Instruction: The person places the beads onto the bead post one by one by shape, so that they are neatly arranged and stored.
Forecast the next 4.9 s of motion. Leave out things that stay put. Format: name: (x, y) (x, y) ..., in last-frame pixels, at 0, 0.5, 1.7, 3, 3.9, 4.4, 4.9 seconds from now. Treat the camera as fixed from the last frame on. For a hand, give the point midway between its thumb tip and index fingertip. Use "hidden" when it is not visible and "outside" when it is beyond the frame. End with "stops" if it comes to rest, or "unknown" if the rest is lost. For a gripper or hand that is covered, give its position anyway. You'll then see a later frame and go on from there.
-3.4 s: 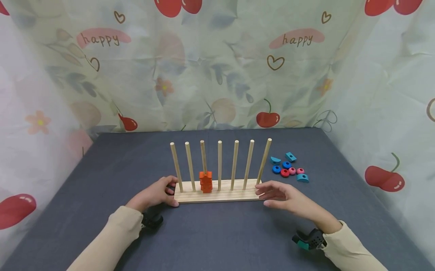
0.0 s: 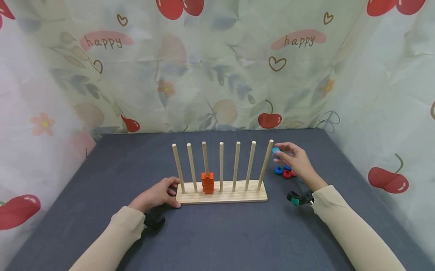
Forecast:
light blue half-round bead: (276, 151) (281, 146) (251, 126) (221, 142) (222, 148) (221, 161) (221, 179)
right hand: (273, 147) (277, 145) (253, 126) (222, 143) (222, 144) (222, 158) (222, 176)

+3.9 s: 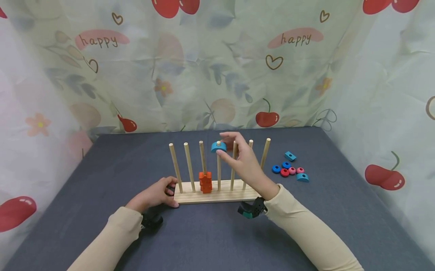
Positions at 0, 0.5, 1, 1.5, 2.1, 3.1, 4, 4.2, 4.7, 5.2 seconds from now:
light blue half-round bead: (219, 147) (219, 160) (219, 178) (219, 184) (219, 187) stops
right hand: (219, 143) (220, 158) (220, 176) (220, 182) (221, 183) (221, 184) (233, 192) (241, 194) (270, 175) (285, 148)

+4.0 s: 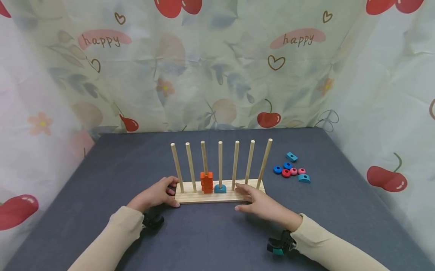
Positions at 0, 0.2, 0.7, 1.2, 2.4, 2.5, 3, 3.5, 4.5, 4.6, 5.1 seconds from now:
light blue half-round bead: (292, 157) (292, 157) (292, 157) (292, 157) (290, 155) (290, 155) (290, 156) (291, 155) (289, 150) (288, 150) (289, 141)
right hand: (234, 192) (242, 194) (271, 175) (287, 149) (285, 153) (285, 153) (285, 155) (286, 154) (282, 145) (281, 145) (283, 139)

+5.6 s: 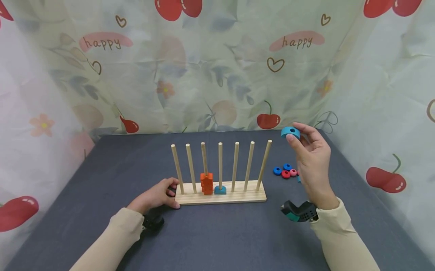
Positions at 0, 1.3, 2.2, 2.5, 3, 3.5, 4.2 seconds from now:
light blue half-round bead: (290, 132) (222, 141) (220, 156) (220, 168) (220, 181) (220, 185) (220, 187)
right hand: (288, 131) (220, 140) (219, 155) (220, 166) (219, 179) (220, 183) (220, 185)

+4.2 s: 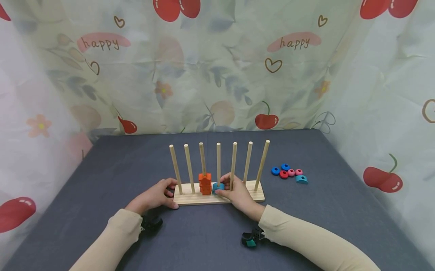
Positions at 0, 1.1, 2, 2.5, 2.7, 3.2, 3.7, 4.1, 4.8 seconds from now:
light blue half-round bead: (302, 179) (302, 179) (302, 179) (302, 179) (302, 179) (301, 179) (301, 179) (299, 182) (292, 159)
right hand: (218, 185) (230, 189) (295, 158) (291, 169) (291, 171) (294, 174) (295, 175) (294, 176) (288, 156)

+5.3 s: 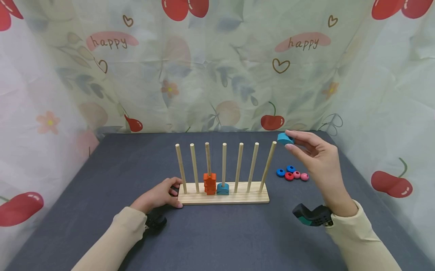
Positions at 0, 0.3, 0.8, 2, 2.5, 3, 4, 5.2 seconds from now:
light blue half-round bead: (285, 139) (263, 138) (235, 141) (224, 145) (223, 163) (223, 179) (223, 184) (223, 183)
right hand: (285, 139) (264, 139) (236, 142) (224, 144) (225, 161) (224, 176) (224, 184) (245, 197)

